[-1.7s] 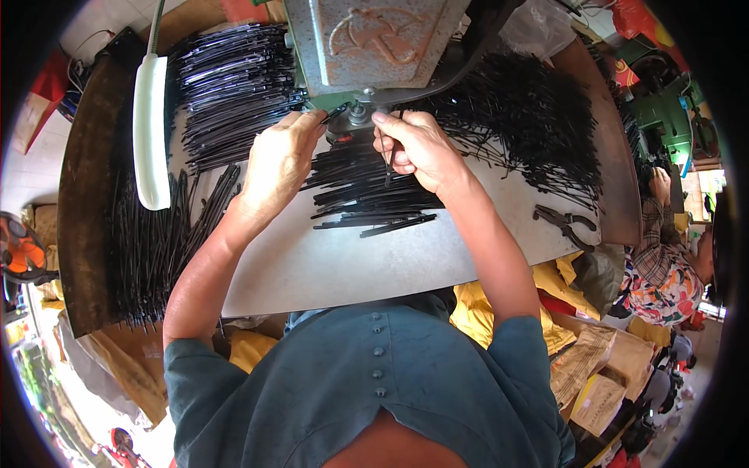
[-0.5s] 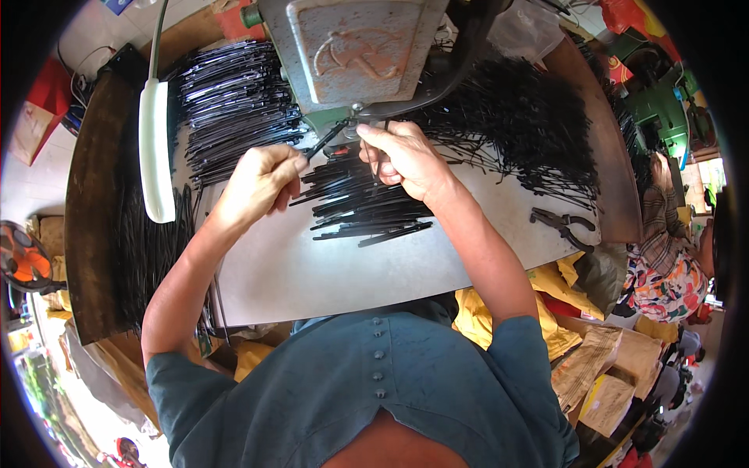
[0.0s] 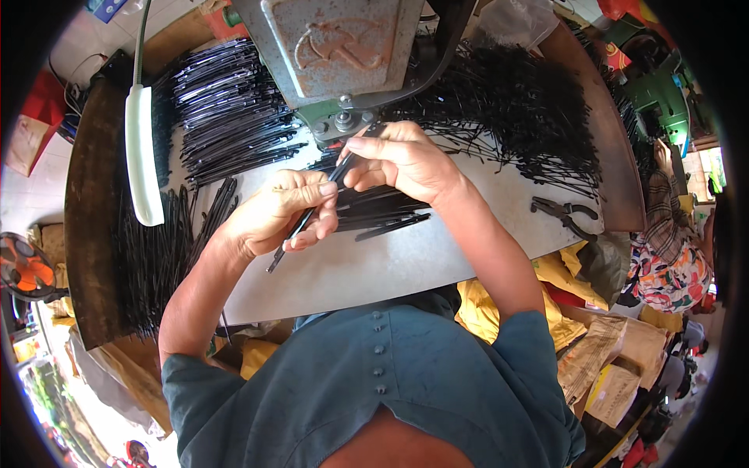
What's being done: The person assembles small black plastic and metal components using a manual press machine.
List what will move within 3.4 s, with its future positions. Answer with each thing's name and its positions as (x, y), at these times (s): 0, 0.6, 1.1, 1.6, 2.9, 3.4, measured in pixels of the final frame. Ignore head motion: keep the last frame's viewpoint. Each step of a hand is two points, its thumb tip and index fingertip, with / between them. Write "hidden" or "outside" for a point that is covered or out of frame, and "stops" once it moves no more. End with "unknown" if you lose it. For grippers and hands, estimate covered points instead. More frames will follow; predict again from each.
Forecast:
black folding umbrella rib: (322, 197) (345, 115) (335, 110) (339, 110) (308, 191) (306, 192)
left hand: (332, 181)/(323, 206) (372, 195)/(360, 155) (312, 107)/(325, 118) (312, 113)/(327, 123) (330, 147)/(330, 147) (329, 148)/(332, 142)
right hand: (358, 138)/(346, 150) (400, 101)/(386, 101) (402, 92)/(382, 94) (403, 98)/(386, 100) (363, 126)/(362, 127) (357, 118)/(352, 127)

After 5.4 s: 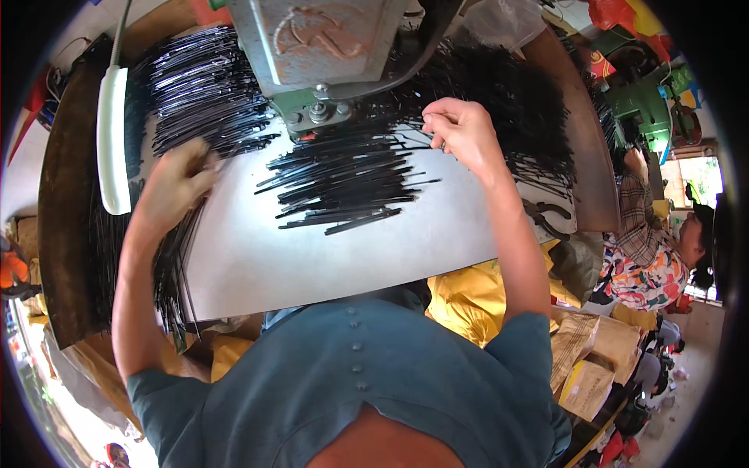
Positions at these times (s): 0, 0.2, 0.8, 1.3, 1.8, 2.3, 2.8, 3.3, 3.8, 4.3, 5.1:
black folding umbrella rib: hidden hidden hidden (265, 144) (275, 150) (274, 157) (271, 156) (276, 154) (259, 144) (269, 142) (272, 142)
short black metal strut: hidden hidden hidden hidden (349, 137) (312, 178) (345, 144) (326, 154) (327, 192) stops
left hand: (214, 167)/(208, 157) (201, 181)/(196, 169) (318, 154)/(317, 146) (293, 131)/(296, 113) (310, 139)/(313, 143) (320, 168)/(320, 170) (309, 149)/(305, 159) (316, 139)/(310, 153) (285, 131)/(283, 130) (291, 127)/(295, 123) (298, 123)/(302, 120)
right hand: (426, 114)/(423, 116) (421, 125)/(419, 120) (422, 113)/(423, 109) (348, 117)/(343, 125) (353, 117)/(348, 122) (339, 138)/(339, 148) (341, 142)/(342, 151) (339, 140)/(337, 151) (360, 127)/(360, 129) (366, 108)/(361, 109) (356, 99)/(354, 97)

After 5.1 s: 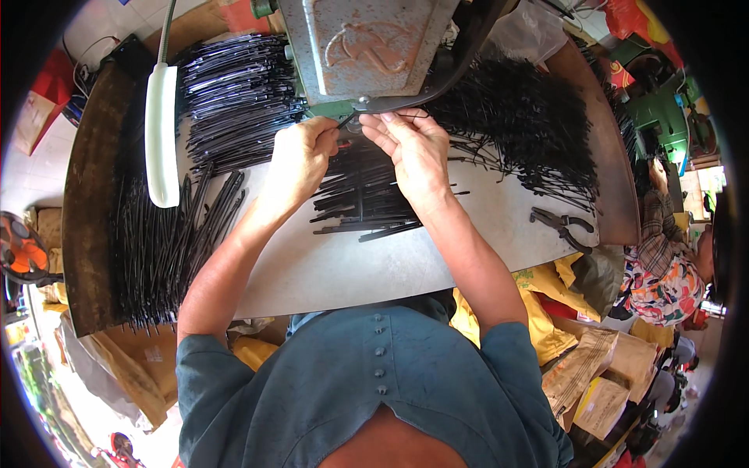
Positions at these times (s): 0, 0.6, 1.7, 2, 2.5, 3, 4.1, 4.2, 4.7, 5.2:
black folding umbrella rib: hidden hidden hidden hidden hidden hidden (287, 163) (293, 158) (300, 156) (289, 161)
short black metal strut: hidden hidden (428, 153) (454, 144) (450, 170) (465, 161) (397, 156) (394, 157) (390, 157) (384, 157)
pile of black umbrella ribs: (166, 246) (166, 246) (148, 259) (139, 259) (149, 253) stops
left hand: (332, 132)/(336, 128) (330, 130)/(332, 123) (244, 214)/(205, 188) (165, 240)/(134, 231) (243, 173)/(238, 162) (298, 156)/(291, 150) (317, 144)/(325, 125) (321, 142)/(327, 125) (325, 140)/(330, 126) (319, 143)/(327, 123)
right hand: (389, 110)/(387, 109) (388, 110)/(383, 107) (431, 131)/(425, 131) (445, 144)/(449, 144) (443, 171)/(447, 168) (448, 169)/(453, 168) (386, 128)/(394, 153) (381, 129)/(389, 154) (374, 126)/(380, 152) (370, 127)/(375, 154)

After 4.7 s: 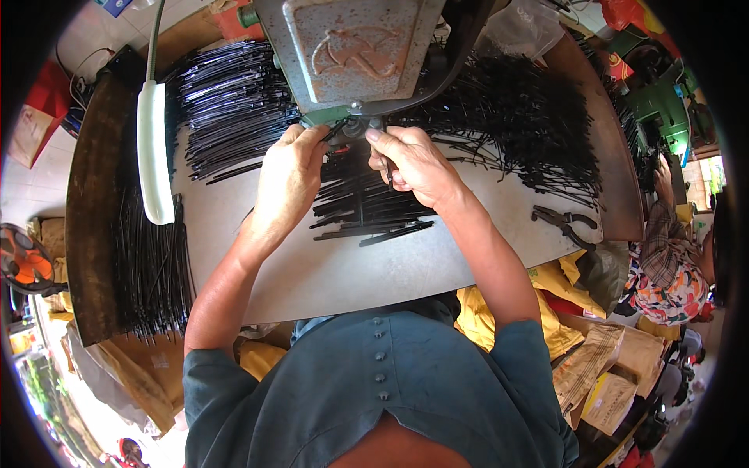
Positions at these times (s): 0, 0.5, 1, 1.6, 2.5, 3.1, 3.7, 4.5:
black folding umbrella rib: (295, 164) (284, 170) (315, 206) (330, 182) (345, 114) (340, 167) (304, 199) (306, 200)
short black metal strut: (385, 161) (379, 161) (333, 166) (367, 156) hidden hidden hidden hidden
left hand: (319, 147)/(324, 132) (314, 150)/(321, 130) (329, 186)/(326, 205) (337, 187)/(332, 182) (315, 116)/(329, 127) (324, 132)/(324, 131) (332, 152)/(328, 155) (335, 151)/(337, 152)
right hand: (368, 130)/(375, 156) (363, 132)/(370, 159) (338, 141)/(333, 155) (383, 139)/(367, 144) (410, 108)/(394, 106) (512, 143)/(511, 131) (426, 141)/(415, 130) (397, 139)/(400, 133)

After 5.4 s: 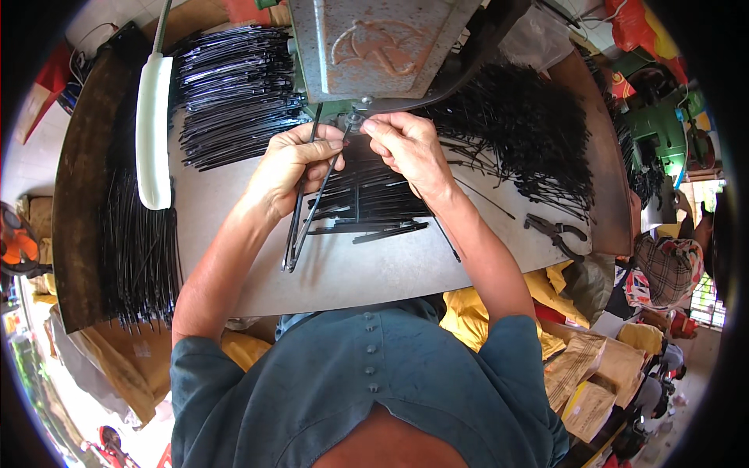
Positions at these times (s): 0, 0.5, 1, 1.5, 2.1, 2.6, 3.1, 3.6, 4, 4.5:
black folding umbrella rib: (305, 191) (303, 189) (320, 183) (326, 183) (194, 245) (188, 228) stops
thin black wire rod: (419, 193) (399, 207) (368, 204) (342, 200) hidden hidden hidden hidden hidden hidden
left hand: (340, 141)/(340, 137) (336, 145)/(332, 152) (345, 135)/(343, 143) (342, 132)/(332, 130) (238, 173)/(232, 168) (358, 183)/(340, 180) (322, 135)/(325, 125) (321, 132)/(326, 120) stops
right hand: (368, 123)/(364, 126) (367, 130)/(365, 142) (358, 119)/(354, 135) (362, 126)/(358, 139) (472, 148)/(468, 143) (419, 130)/(419, 127) (374, 133)/(368, 136) stops

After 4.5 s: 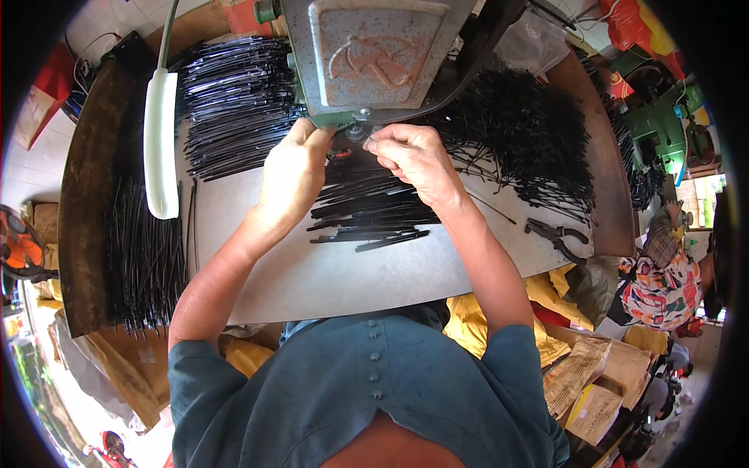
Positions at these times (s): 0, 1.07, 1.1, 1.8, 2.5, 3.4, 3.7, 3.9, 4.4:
black folding umbrella rib: (298, 159) (275, 164) (279, 164) (292, 166) (287, 170) (331, 198) (339, 205) (335, 203) (351, 125)
short black metal strut: (384, 145) (409, 126) (407, 125) (402, 126) (406, 127) (359, 169) (375, 175) (373, 175) hidden
left hand: (325, 146)/(330, 131) (292, 156)/(303, 136) (296, 155)/(308, 132) (312, 154)/(324, 133) (298, 171)/(324, 135) (345, 193)/(342, 210) (337, 207)/(336, 226) (340, 206)/(337, 229) (351, 155)/(351, 172)
right hand: (371, 143)/(368, 147) (401, 123)/(397, 121) (398, 122)/(394, 120) (389, 120)/(387, 114) (391, 125)/(391, 118) (371, 152)/(362, 158) (378, 165)/(367, 174) (380, 165)/(368, 168) (413, 117)/(399, 114)

